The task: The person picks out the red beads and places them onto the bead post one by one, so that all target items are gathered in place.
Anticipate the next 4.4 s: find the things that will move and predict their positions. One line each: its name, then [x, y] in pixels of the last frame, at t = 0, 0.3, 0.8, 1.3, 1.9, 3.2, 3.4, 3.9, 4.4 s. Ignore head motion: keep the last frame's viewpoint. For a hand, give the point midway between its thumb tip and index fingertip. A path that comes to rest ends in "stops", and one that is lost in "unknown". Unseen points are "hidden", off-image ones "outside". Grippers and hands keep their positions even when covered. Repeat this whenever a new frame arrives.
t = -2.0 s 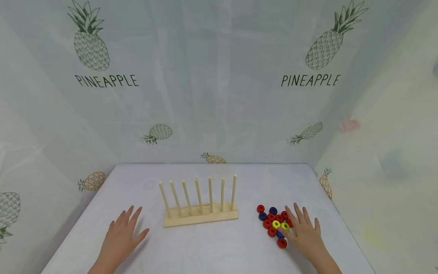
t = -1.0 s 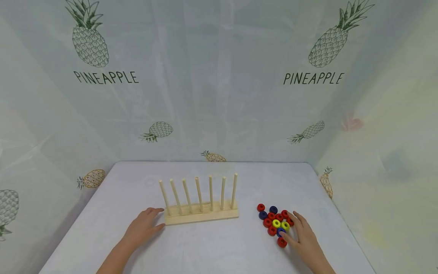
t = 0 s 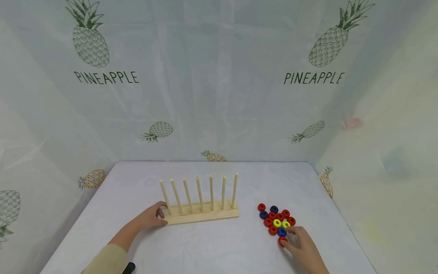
red bead: [283, 241] [283, 241] [283, 241] [283, 242] [278, 236] [249, 208] [244, 202] [232, 197] [223, 190]
right hand: [286, 240] [285, 246] [284, 248] [284, 247] [278, 241] [250, 211] [244, 206] [231, 201] [223, 194]

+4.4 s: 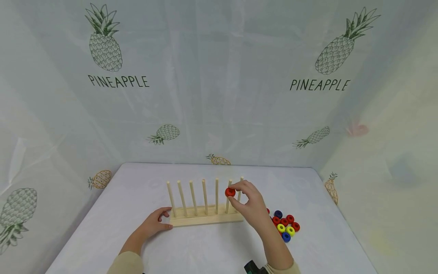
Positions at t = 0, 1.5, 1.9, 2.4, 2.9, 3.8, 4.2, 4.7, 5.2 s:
red bead: [230, 193] [206, 180] [205, 179] [204, 180] [205, 180] [204, 182] [204, 182] [207, 212] [207, 212]
right hand: [229, 197] [205, 183] [203, 182] [204, 183] [204, 183] [202, 185] [202, 184] [202, 183] [205, 182]

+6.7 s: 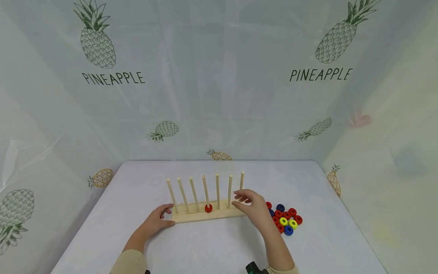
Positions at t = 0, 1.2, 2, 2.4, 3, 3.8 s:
right hand: [235, 200] [256, 206] [265, 208] [266, 208] stops

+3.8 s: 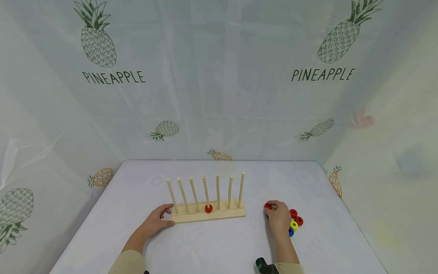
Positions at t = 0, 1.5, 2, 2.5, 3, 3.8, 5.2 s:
red bead: [268, 206] [259, 206] [254, 206] [250, 203] [244, 195] [229, 182] [205, 178]
right hand: [270, 209] [261, 206] [255, 207] [250, 205] [244, 196] [227, 185] [204, 183]

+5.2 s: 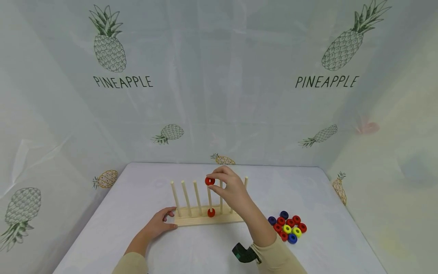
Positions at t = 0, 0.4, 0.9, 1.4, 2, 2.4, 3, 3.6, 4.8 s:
red bead: [209, 181] [208, 180] [208, 180] [208, 179] [208, 182] [208, 181] [211, 210] stops
right hand: [209, 186] [208, 184] [208, 182] [207, 182] [206, 184] [206, 185] [207, 184] [228, 188] [268, 204]

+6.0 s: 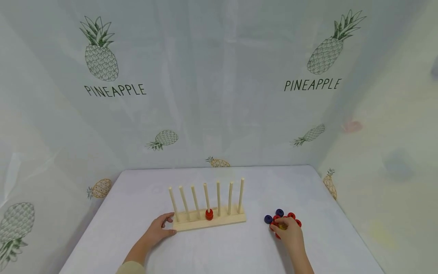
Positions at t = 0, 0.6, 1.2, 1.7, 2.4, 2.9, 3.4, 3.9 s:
red bead: [274, 226] [272, 225] [272, 225] [272, 223] [265, 216] [253, 213] [242, 202] [235, 193]
right hand: [277, 228] [277, 230] [277, 230] [276, 227] [267, 218] [253, 215] [241, 206] [235, 196]

